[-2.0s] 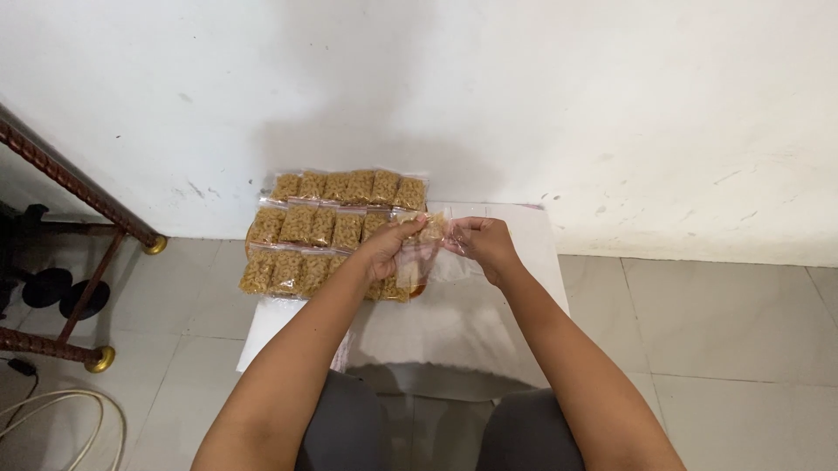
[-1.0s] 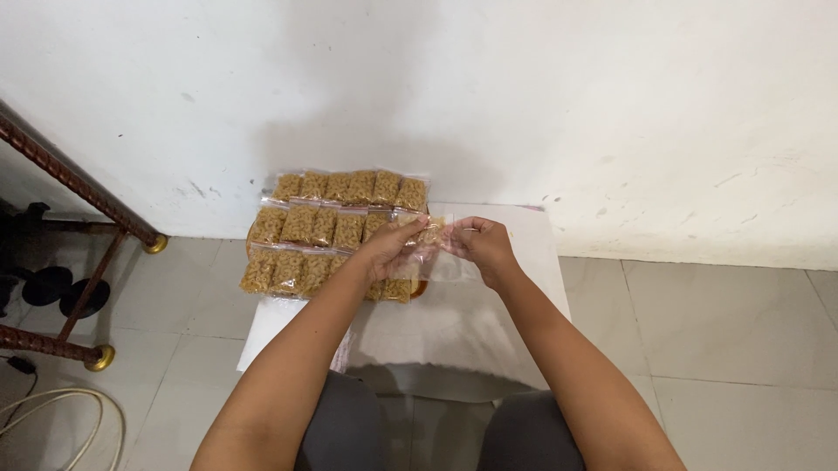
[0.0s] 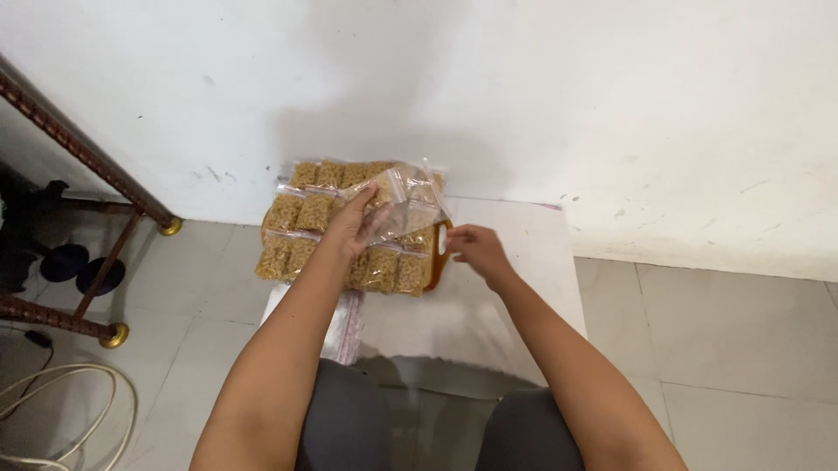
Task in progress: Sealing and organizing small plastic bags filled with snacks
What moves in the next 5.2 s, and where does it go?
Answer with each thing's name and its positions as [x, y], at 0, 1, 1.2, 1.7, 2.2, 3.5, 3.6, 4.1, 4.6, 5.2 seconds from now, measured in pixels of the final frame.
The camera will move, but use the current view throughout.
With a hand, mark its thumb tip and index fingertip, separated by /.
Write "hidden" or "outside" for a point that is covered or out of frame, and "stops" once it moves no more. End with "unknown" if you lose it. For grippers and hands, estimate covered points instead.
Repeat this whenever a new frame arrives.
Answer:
large clear zip bag: [398, 204] [391, 207] [400, 205] [435, 214] [442, 220] [452, 237] stops
small snack packet: hidden [442, 236] [482, 219] [519, 212] [505, 218] [461, 236] [461, 236] [452, 237] stops
left hand: [370, 186]/[369, 197] [357, 189]/[362, 202] [365, 186]/[372, 202] [424, 221]/[411, 209] [430, 216]/[422, 209] [445, 190]/[457, 217] [441, 194]/[448, 219] [450, 207]/[451, 219] [449, 228]/[445, 221] [451, 223]/[449, 223]
right hand: [446, 242]/[447, 234] [449, 242]/[451, 230] [486, 216]/[489, 215] [510, 218]/[522, 207] [514, 212]/[512, 212] [469, 237]/[479, 226] [471, 237]/[483, 226] [469, 235]/[472, 223] [472, 235]/[476, 228] [468, 235]/[476, 220]

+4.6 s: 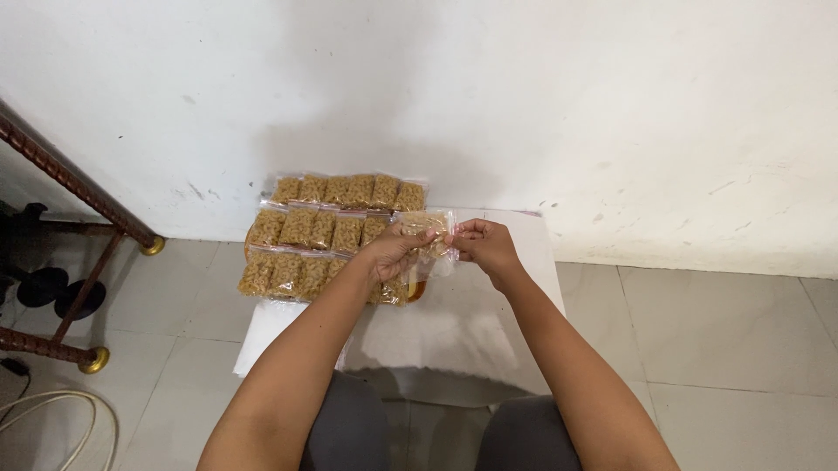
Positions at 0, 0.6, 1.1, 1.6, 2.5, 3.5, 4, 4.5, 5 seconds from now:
large clear zip bag: [427, 242] [426, 241] [429, 241] [423, 246] [425, 241] [421, 231] [417, 218] [389, 209] [377, 209]
left hand: [428, 235]/[424, 228] [430, 230]/[428, 230] [422, 229]/[423, 228] [430, 238]/[422, 231] [427, 231]/[422, 226] [418, 213]/[415, 218] [396, 204]/[400, 207] [377, 213]/[367, 205] [355, 198]/[357, 199]
right hand: [450, 241]/[454, 234] [446, 241]/[453, 226] [447, 241]/[450, 233] [442, 243]/[445, 230] [448, 235]/[445, 227] [443, 239]/[444, 221] [447, 229]/[447, 211] [453, 234]/[451, 226] [411, 257]/[410, 238]

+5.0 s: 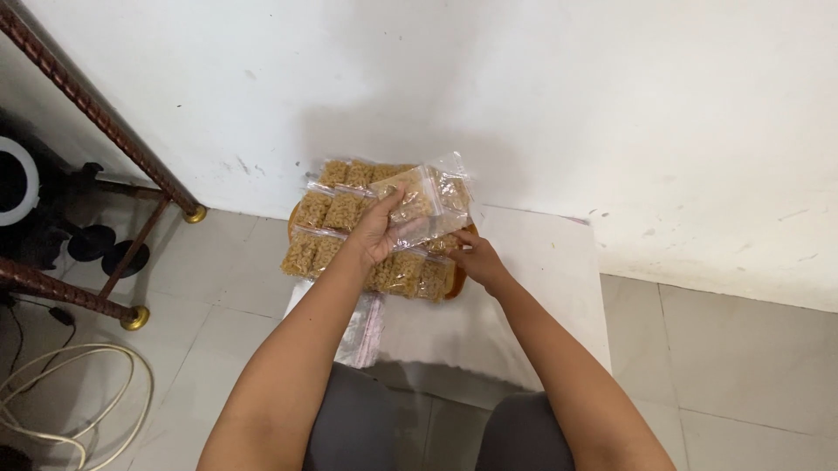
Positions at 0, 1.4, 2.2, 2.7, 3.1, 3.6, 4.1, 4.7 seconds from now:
large clear zip bag: [422, 199] [477, 217] stops
small snack packet: [444, 242] [555, 219] [515, 226] [501, 232] [501, 232] [496, 234] [488, 235] [476, 238]
left hand: [402, 185]/[402, 188] [450, 190]/[458, 201] [455, 193]/[467, 205] [454, 186]/[470, 202] [454, 183]/[472, 199] [451, 184]/[467, 197] [448, 185]/[464, 194] [460, 183]/[468, 195]
right hand: [449, 250]/[449, 232] [557, 210]/[573, 205] [537, 218]/[538, 215] [509, 232]/[517, 217] [521, 235]/[531, 213] [511, 240]/[531, 211] [513, 237]/[522, 203] [499, 245]/[508, 207]

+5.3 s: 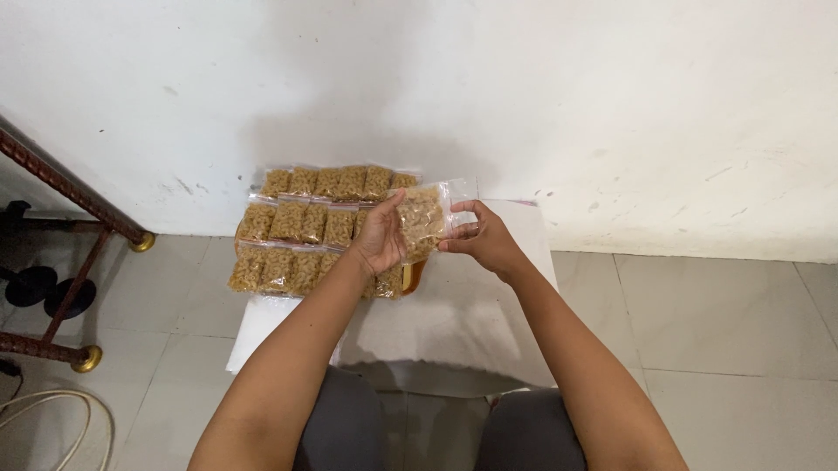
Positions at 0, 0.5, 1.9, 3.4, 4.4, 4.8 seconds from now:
large clear zip bag: [427, 218] [425, 220] [442, 201] [446, 210] stops
left hand: [405, 176]/[426, 197] [401, 190]/[424, 200] [406, 199]/[406, 183] [430, 230]/[424, 215] [434, 245]/[433, 219] [438, 242]/[436, 219]
right hand: [440, 251]/[451, 210] [432, 250]/[446, 221] [453, 218]/[458, 202] [458, 235]/[464, 220] [445, 249]/[451, 235] [453, 239]/[455, 225]

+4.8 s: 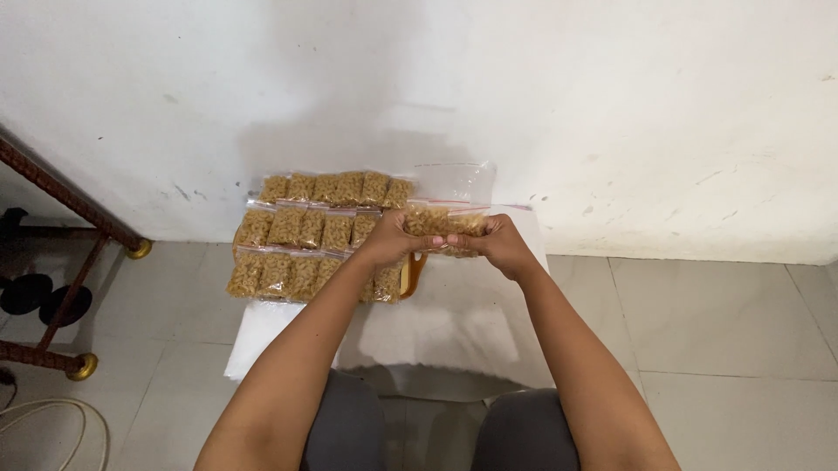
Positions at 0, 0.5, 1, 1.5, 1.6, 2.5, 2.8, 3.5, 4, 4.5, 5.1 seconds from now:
left hand: [436, 244]/[434, 222] [426, 231]/[424, 227] [424, 219]/[426, 225] [417, 221]/[418, 227] [424, 216]/[422, 226] [412, 203]/[416, 230] [425, 206]/[428, 223] [426, 235]/[427, 228] [425, 243]/[427, 229] [429, 227]/[429, 220] [413, 226]/[416, 222]
right hand: [451, 241]/[453, 227] [450, 236]/[453, 228] [456, 224]/[458, 225] [454, 221]/[467, 236] [453, 219]/[467, 237] [470, 212]/[466, 222] [454, 240]/[459, 223] [455, 250]/[455, 221] [460, 248]/[464, 233] [456, 238]/[458, 229] [454, 235]/[456, 232]

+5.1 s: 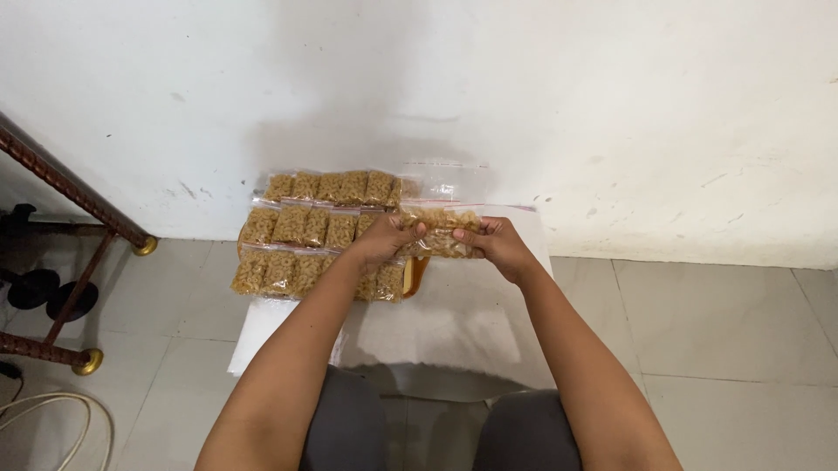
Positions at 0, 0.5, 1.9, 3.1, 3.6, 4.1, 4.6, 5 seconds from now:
large clear zip bag: [441, 217] [439, 216] [446, 241] [452, 243] [454, 238] [450, 242] [441, 244] [440, 235]
left hand: [415, 226]/[417, 222] [422, 227]/[424, 219] [423, 224]/[425, 220] [412, 211]/[424, 198] [412, 212]/[416, 213] [406, 215]/[406, 224] [428, 225]/[402, 231] [429, 224]/[418, 203]
right hand: [456, 235]/[458, 233] [457, 234]/[457, 224] [469, 231]/[460, 229] [486, 229]/[474, 215] [491, 221]/[487, 221] [486, 227]/[490, 232] [461, 235]/[478, 236] [464, 233]/[465, 205]

